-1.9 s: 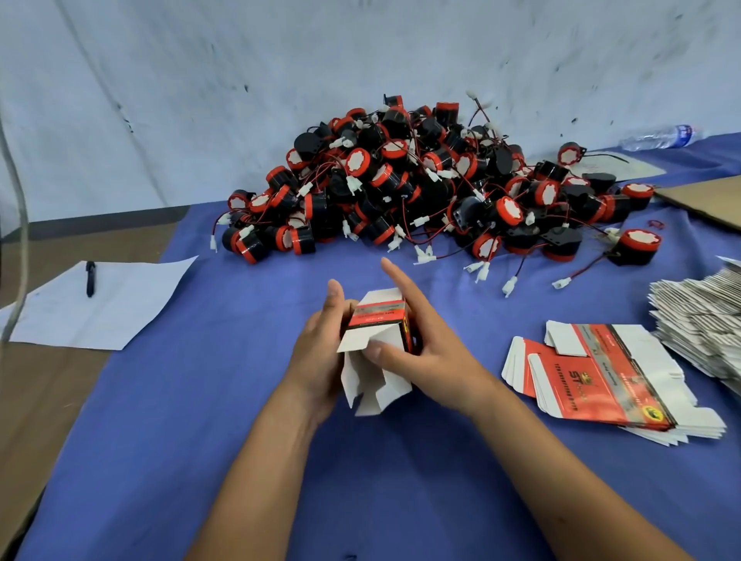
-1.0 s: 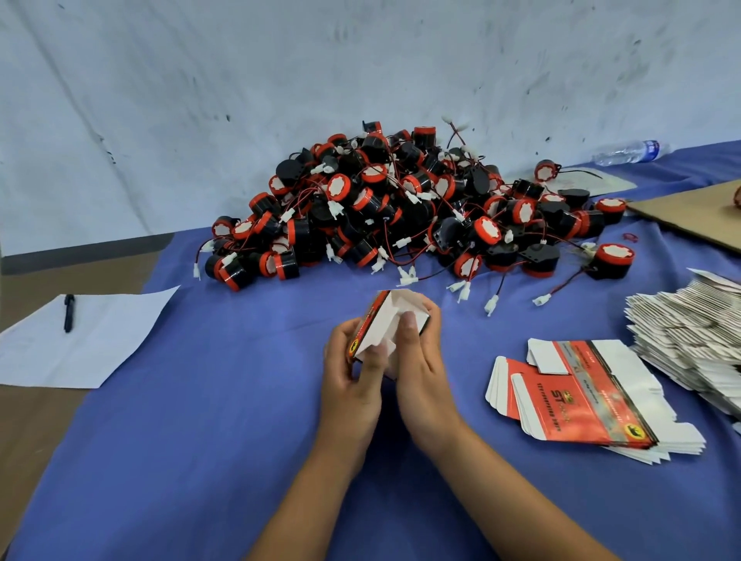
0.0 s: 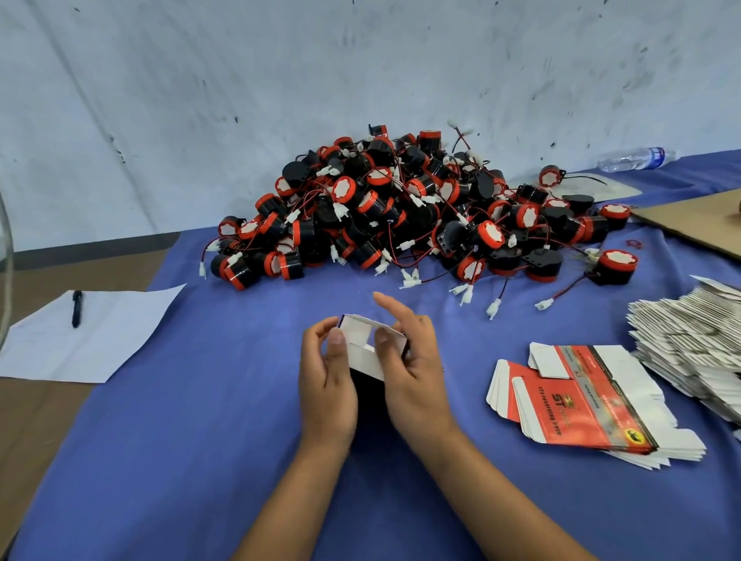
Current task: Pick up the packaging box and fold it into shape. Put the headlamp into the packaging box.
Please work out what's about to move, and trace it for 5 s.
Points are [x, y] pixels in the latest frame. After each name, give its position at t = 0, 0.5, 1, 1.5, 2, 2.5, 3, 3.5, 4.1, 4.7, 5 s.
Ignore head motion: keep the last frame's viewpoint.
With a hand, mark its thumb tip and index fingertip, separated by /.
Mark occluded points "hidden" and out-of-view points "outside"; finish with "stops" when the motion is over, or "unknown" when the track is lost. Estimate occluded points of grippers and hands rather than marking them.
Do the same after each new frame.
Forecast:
red and white packaging box: [370, 347] [331, 340] [364, 353] [371, 352] [357, 349] [381, 333] [409, 332] [359, 332] [325, 356] [337, 364] [341, 358]
red and black headlamp: [489, 236] [489, 236] [489, 236] [489, 236] [489, 236] [489, 236] [489, 236] [431, 356] [356, 387] [335, 353] [334, 361]
left hand: [334, 331]/[344, 323] [323, 323]/[328, 307] [335, 323]/[352, 307] [342, 324]/[358, 307] [325, 323]/[340, 307] [370, 331]/[365, 322] [392, 334]/[385, 336] [344, 331]/[333, 334] [302, 350]/[304, 352] [306, 331]/[333, 349] [321, 341]/[324, 364]
right hand: [381, 331]/[373, 295] [319, 358]/[343, 321] [357, 355]/[357, 331] [366, 357]/[360, 329] [360, 349]/[355, 328] [384, 382]/[360, 360] [508, 270]/[474, 217] [398, 317]/[457, 353] [342, 414]/[369, 376] [330, 367]/[349, 336] [343, 371]/[347, 340]

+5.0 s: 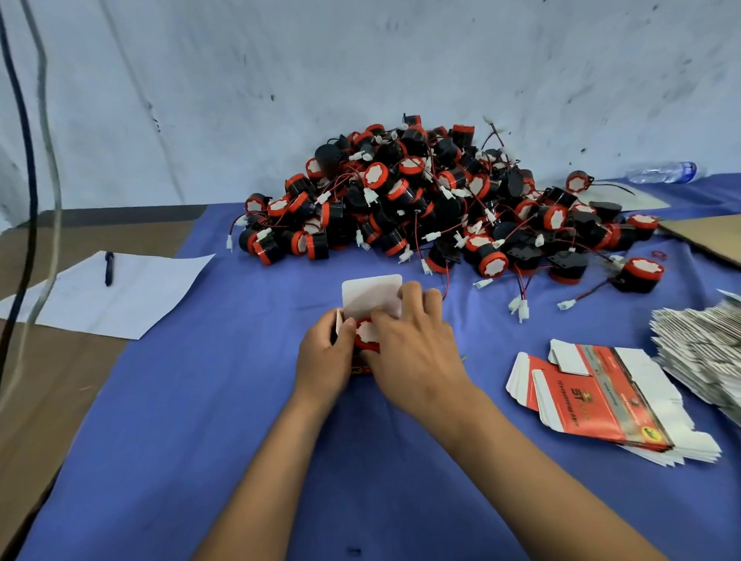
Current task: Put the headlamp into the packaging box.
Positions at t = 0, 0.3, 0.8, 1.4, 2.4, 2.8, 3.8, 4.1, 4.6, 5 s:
red and white packaging box: [368, 335] [375, 339] [373, 334] [377, 334] [394, 342] [402, 334] stops
red and black headlamp: [367, 335] [373, 340] [372, 345] hidden [396, 344] hidden hidden hidden hidden hidden
left hand: [350, 318]/[352, 339] [357, 329]/[358, 334] [368, 326]/[371, 337] [369, 330]/[367, 343] [392, 333]/[387, 339] [390, 325]/[391, 341] [385, 335]/[388, 339] [408, 357]/[394, 336] stops
right hand: [371, 347]/[377, 319] [409, 331]/[395, 318] [395, 330]/[387, 336] [390, 331]/[385, 329] [419, 315]/[419, 316] [401, 318]/[400, 329] [386, 320]/[388, 345] [389, 316]/[394, 346] [398, 335]/[388, 341] [398, 345]/[381, 348]

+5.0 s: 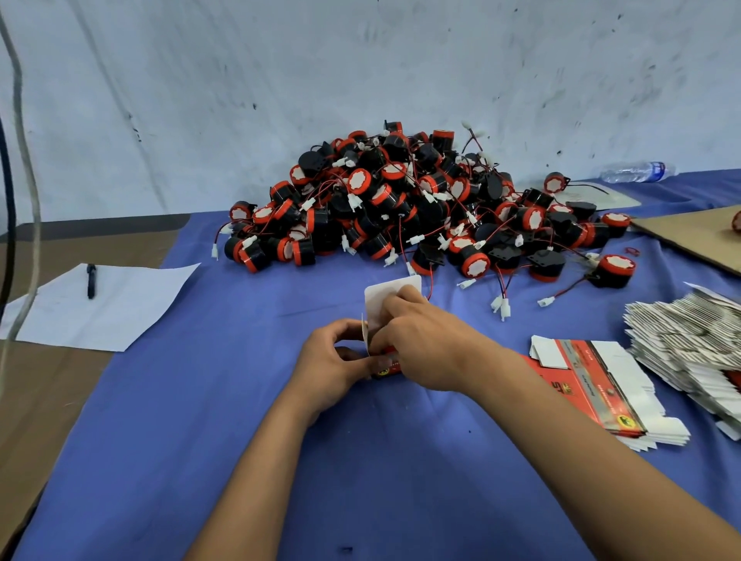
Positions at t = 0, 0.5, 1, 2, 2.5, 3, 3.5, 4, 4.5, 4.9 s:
red and white packaging box: [388, 335] [395, 343] [392, 348] [390, 350] [398, 349] [399, 348] [395, 348] stops
red and black headlamp: hidden [396, 342] [389, 347] [392, 353] [401, 355] [400, 356] [394, 351] stops
left hand: [393, 360]/[379, 334] [382, 362]/[373, 335] [365, 317]/[359, 308] [390, 342]/[371, 321] [383, 338]/[377, 337] [381, 338]/[374, 340] [384, 339]/[355, 316] [390, 341]/[364, 329] [367, 339]/[372, 323] [368, 342]/[371, 326]
right hand: [384, 347]/[368, 350] [450, 284]/[437, 284] [408, 321]/[397, 324] [408, 335]/[410, 327] [422, 334]/[413, 329] [432, 340]/[419, 334] [411, 338]/[398, 326] [409, 332]/[401, 315] [406, 323]/[414, 316] [405, 322]/[424, 318]

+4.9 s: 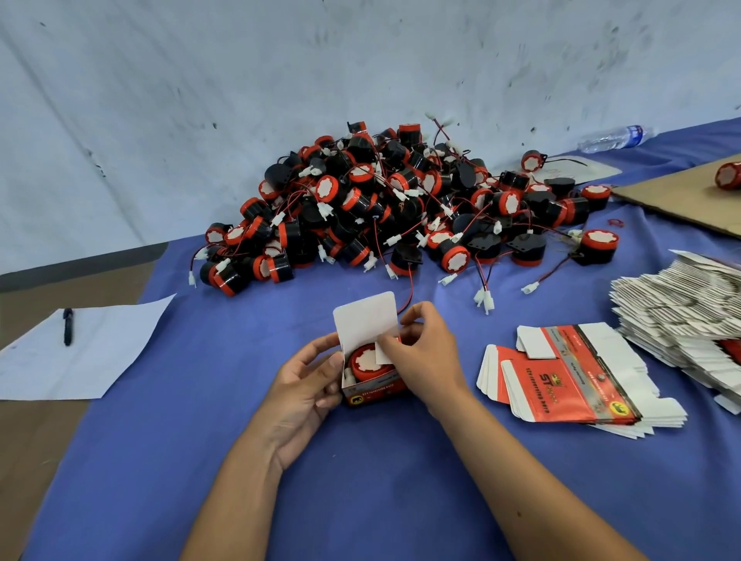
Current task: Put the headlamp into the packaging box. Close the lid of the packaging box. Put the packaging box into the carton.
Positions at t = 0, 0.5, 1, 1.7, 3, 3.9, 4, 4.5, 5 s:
red and white packaging box: [578, 375] [578, 375] [578, 375] [578, 375] [578, 375] [578, 375] [578, 375] [560, 392] [474, 293]
left hand: [344, 358]/[348, 340] [364, 368]/[367, 350] [376, 390]/[368, 357] [368, 390]/[355, 335] [387, 352]/[376, 344] outside outside [551, 441]/[556, 363] [402, 271]/[411, 255]
right hand: [383, 331]/[402, 324] [390, 354]/[367, 349] [367, 387]/[373, 359] [372, 358]/[352, 337] [412, 369]/[395, 345] outside outside [585, 447]/[523, 318] [487, 279]/[448, 290]

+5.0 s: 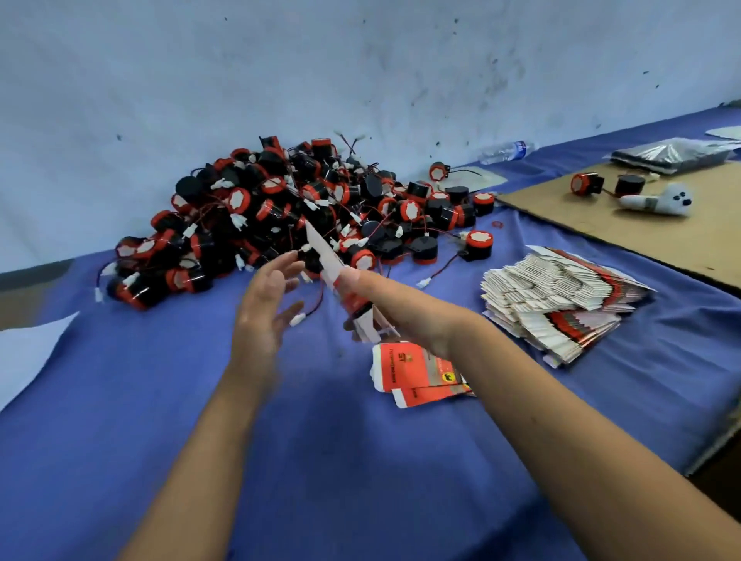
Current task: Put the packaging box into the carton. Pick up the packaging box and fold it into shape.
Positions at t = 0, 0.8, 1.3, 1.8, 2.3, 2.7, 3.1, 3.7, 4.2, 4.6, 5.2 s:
red and white packaging box: [351, 289] [243, 356] [243, 358] [247, 358] [256, 369] [274, 358] [289, 319] [258, 352] [203, 343] [235, 342] [260, 343]
left hand: [283, 274]/[297, 260] [217, 322]/[249, 334] [210, 328]/[253, 325] [228, 329]/[259, 325] [229, 342]/[263, 336] [220, 324]/[270, 330] [277, 334]/[285, 328] [239, 342]/[249, 334] [217, 338]/[234, 340] [235, 337]/[231, 306] [214, 328]/[243, 307]
right hand: [341, 276]/[336, 288] [235, 385]/[257, 291] [239, 380]/[254, 295] [241, 382]/[247, 297] [246, 383]/[236, 314] [263, 352]/[255, 309] [277, 304]/[288, 305] [257, 333]/[250, 326] [220, 359]/[203, 313] [226, 346]/[239, 341] [256, 355]/[247, 330]

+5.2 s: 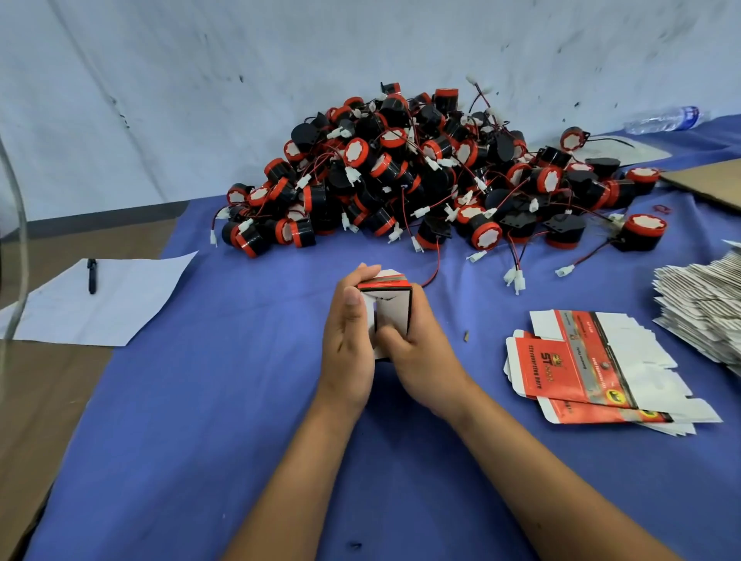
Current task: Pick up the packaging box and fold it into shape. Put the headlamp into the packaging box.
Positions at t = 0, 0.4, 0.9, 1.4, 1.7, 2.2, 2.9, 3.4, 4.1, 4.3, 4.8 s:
red and white packaging box: [386, 312] [368, 314] [372, 315] [375, 301] [375, 310] [335, 307] [355, 324] [357, 325] [365, 318] stops
red and black headlamp: [432, 232] [432, 232] [432, 232] [432, 232] [433, 225] [399, 292] [342, 264] [362, 313] [361, 324] [363, 323] [367, 324]
left hand: [347, 289]/[374, 270] [324, 283]/[364, 273] [326, 287]/[355, 272] [355, 294]/[359, 302] [339, 307]/[346, 307] [299, 318]/[306, 307] [330, 312]/[345, 297] [336, 341]/[359, 300] [358, 314]/[353, 305] [360, 314]/[354, 304] [353, 312]/[366, 307]
right hand: [380, 325]/[373, 296] [371, 326]/[373, 306] [367, 348]/[371, 319] [403, 304]/[388, 310] [444, 260]/[412, 229] [396, 294]/[414, 287] [348, 294]/[340, 233] [377, 323]/[348, 291] [405, 344]/[397, 317] [390, 299]/[394, 310] [399, 311]/[391, 312]

